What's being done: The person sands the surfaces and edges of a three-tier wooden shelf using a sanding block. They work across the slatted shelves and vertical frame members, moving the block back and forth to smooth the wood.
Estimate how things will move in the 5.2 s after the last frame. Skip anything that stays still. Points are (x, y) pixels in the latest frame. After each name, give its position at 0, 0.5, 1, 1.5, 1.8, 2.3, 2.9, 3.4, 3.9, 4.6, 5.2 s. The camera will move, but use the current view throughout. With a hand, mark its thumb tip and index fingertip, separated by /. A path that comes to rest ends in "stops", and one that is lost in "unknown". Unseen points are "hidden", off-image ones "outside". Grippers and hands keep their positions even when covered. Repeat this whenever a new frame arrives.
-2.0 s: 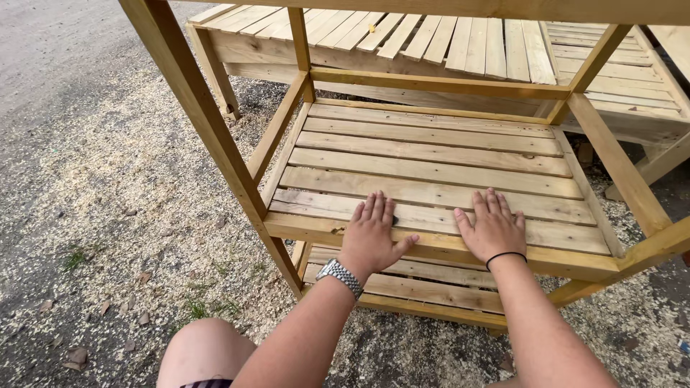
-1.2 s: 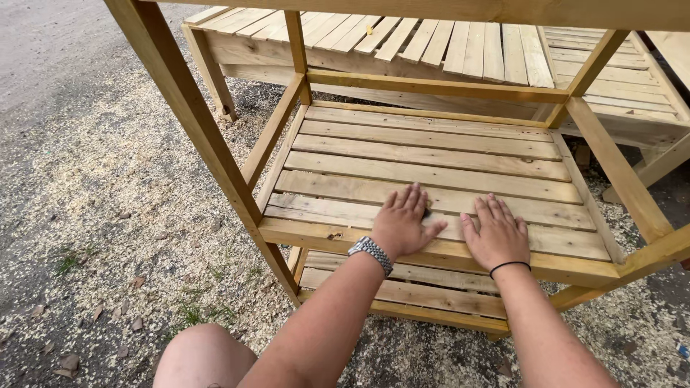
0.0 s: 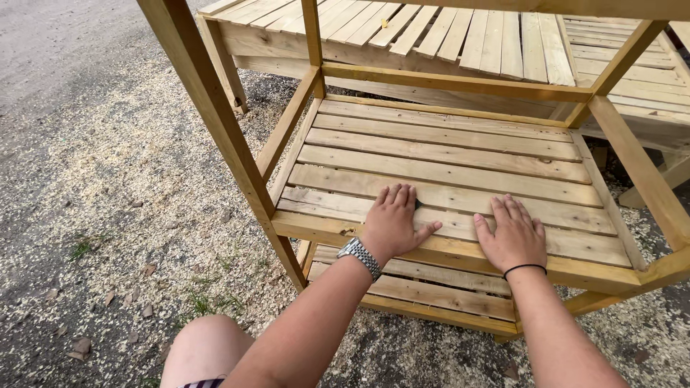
black sanding block: (410, 200) (400, 193) (375, 182) (351, 178) (302, 176) (328, 178) (380, 187) (412, 192) (330, 175) (386, 190) (388, 189)
left hand: (439, 225)/(410, 185) (424, 219)/(394, 179) (408, 208)/(374, 171) (379, 198)/(344, 165) (332, 192)/(299, 163) (359, 197)/(327, 164) (408, 213)/(381, 175) (445, 228)/(408, 182) (368, 197)/(330, 162) (420, 225)/(385, 180) (422, 221)/(388, 179)

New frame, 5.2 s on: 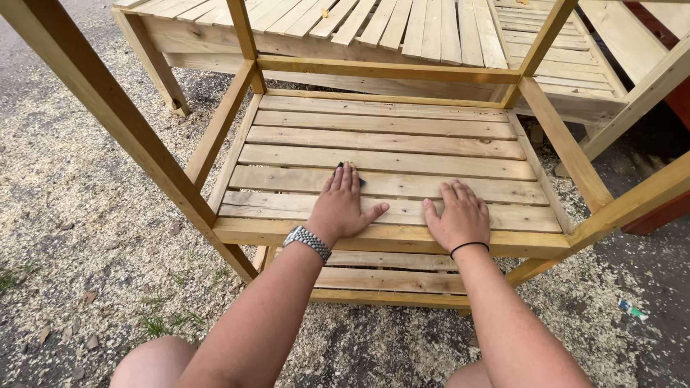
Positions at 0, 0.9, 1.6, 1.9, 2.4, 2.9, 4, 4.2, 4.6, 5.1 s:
black sanding block: (350, 177) (400, 178) (361, 177) (450, 177) (358, 181) (361, 180) (399, 185) (363, 190) (408, 184) (490, 189)
left hand: (385, 204)/(350, 167) (425, 197)/(397, 161) (334, 195)/(316, 172) (331, 195)/(316, 174) (325, 190)/(318, 178) (325, 184)/(321, 178) (332, 192)/(313, 181) (325, 191)/(313, 184) (335, 195)/(314, 177) (336, 195)/(315, 179)
right hand: (428, 203)/(446, 184) (433, 199)/(447, 179) (348, 197)/(367, 173) (444, 190)/(455, 169) (337, 200)/(346, 175) (335, 202)/(353, 175) (370, 200)/(400, 173) (343, 214)/(358, 187) (367, 198)/(397, 175) (450, 187)/(485, 172)

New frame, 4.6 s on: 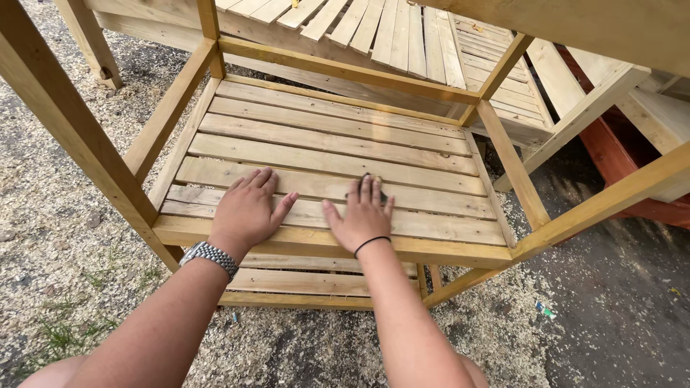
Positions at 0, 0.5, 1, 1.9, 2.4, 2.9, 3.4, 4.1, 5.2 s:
black sanding block: (369, 189) (443, 200) (464, 203) (332, 223) (430, 234) (480, 246) (384, 239) (432, 239) (329, 229)
left hand: (294, 195)/(272, 174) (295, 196)/(273, 176) (292, 194)/(271, 176) (296, 207)/(287, 183) (297, 206)/(285, 185) (293, 201)/(282, 185) (290, 205)/(281, 180) (294, 213)/(280, 177) (289, 213)/(279, 177)
right hand: (327, 201)/(358, 179) (408, 195)/(439, 183) (440, 198)/(463, 186) (299, 255)/(335, 217) (396, 239)/(434, 223) (454, 272)/(482, 233) (376, 278)/(387, 231) (417, 247)/(436, 231) (304, 260)/(330, 224)

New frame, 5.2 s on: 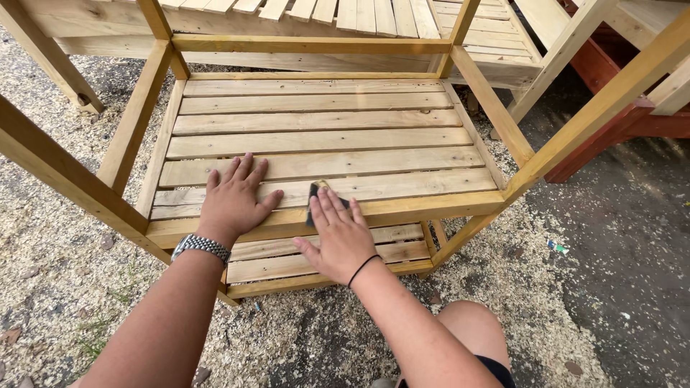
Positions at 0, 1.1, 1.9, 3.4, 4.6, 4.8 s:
black sanding block: (322, 203) (297, 175) (333, 176) (440, 187) (531, 108) (530, 99)
left hand: (279, 194)/(262, 160) (268, 186)/(265, 163) (268, 187)/(264, 167) (280, 193)/(260, 169) (273, 197)/(247, 230) (271, 193)/(240, 231)
right hand: (301, 238)/(323, 198) (284, 202)/(299, 170) (321, 199)/(332, 169) (433, 201)/(444, 177) (530, 113)/(538, 101) (528, 107)/(534, 93)

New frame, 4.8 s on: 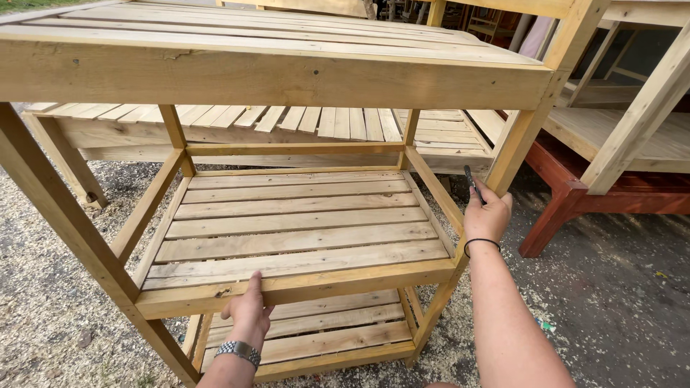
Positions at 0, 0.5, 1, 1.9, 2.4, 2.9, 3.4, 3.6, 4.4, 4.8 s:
black sanding block: (472, 184) (450, 191) (430, 222) (423, 222) (386, 252) (419, 253) (413, 223) (426, 198) (397, 251) (397, 261)
three-tier wooden shelf: (302, 216) (298, 204) (293, 204) (289, 207) (269, 216) stops
left hand: (256, 273)/(224, 314) (239, 251)/(210, 282) (232, 244)/(227, 260) (267, 253)/(215, 283) (234, 258)/(188, 287) (350, 243)/(369, 241) (387, 264)/(403, 285) (389, 272)/(405, 293) (379, 267)/(408, 276) (380, 268)/(401, 284)
right hand: (471, 190)/(474, 179) (451, 204)/(450, 185) (435, 231)/(434, 218) (449, 219)/(435, 217) (414, 251)/(400, 244) (416, 269)/(422, 234) (406, 225)/(421, 205) (424, 209)/(435, 194) (395, 254)/(404, 244) (389, 253)/(400, 240)

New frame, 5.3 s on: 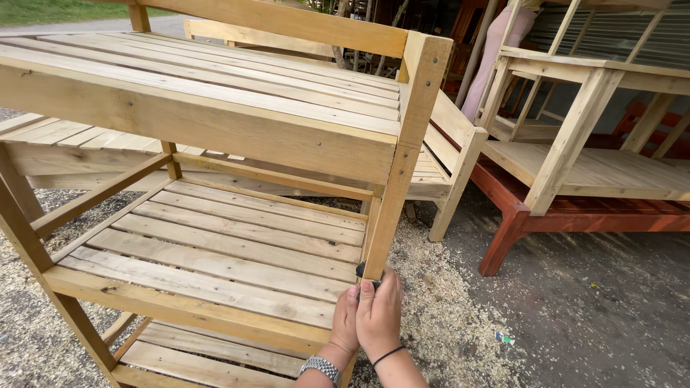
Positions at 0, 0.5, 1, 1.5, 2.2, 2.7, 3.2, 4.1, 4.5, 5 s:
black sanding block: (367, 276) (365, 268) (375, 234) (375, 240) (371, 265) (375, 239) (365, 278) (388, 226) (390, 200) (387, 203)
right hand: (363, 270)/(375, 256) (365, 265)/(379, 251) (375, 245)/(382, 232) (375, 246)/(383, 235) (372, 257)/(376, 247) (377, 234)/(380, 226) (367, 275)/(374, 268) (387, 225)/(390, 218) (390, 199)/(392, 197) (390, 203)/(391, 200)

